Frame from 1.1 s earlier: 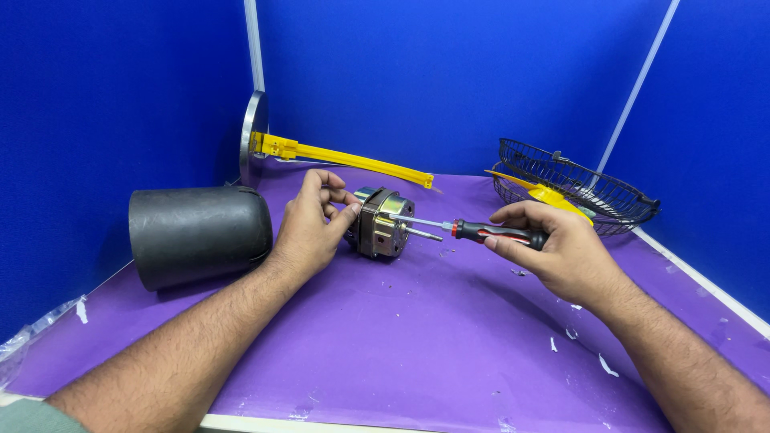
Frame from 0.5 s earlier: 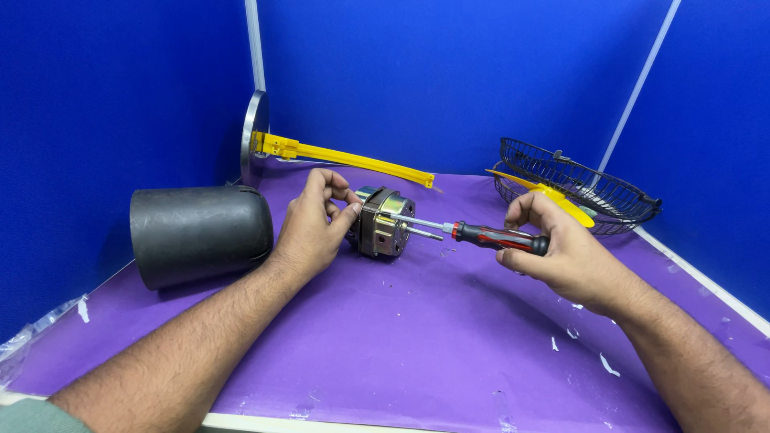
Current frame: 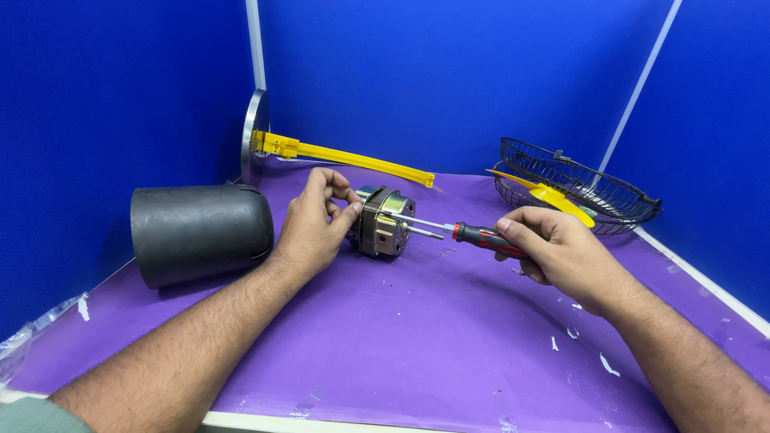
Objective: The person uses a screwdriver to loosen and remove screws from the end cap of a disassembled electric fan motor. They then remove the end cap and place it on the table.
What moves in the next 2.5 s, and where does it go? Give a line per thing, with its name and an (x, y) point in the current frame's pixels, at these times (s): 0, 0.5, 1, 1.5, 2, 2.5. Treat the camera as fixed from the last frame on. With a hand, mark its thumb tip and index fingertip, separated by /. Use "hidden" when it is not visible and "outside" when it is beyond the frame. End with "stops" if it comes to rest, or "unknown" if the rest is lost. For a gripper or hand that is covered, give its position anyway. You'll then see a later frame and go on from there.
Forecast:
right hand: (502, 226)/(494, 239) (500, 244)/(501, 223) (500, 225)/(496, 236) (502, 248)/(514, 221) (499, 254)/(507, 232) (503, 247)/(518, 221)

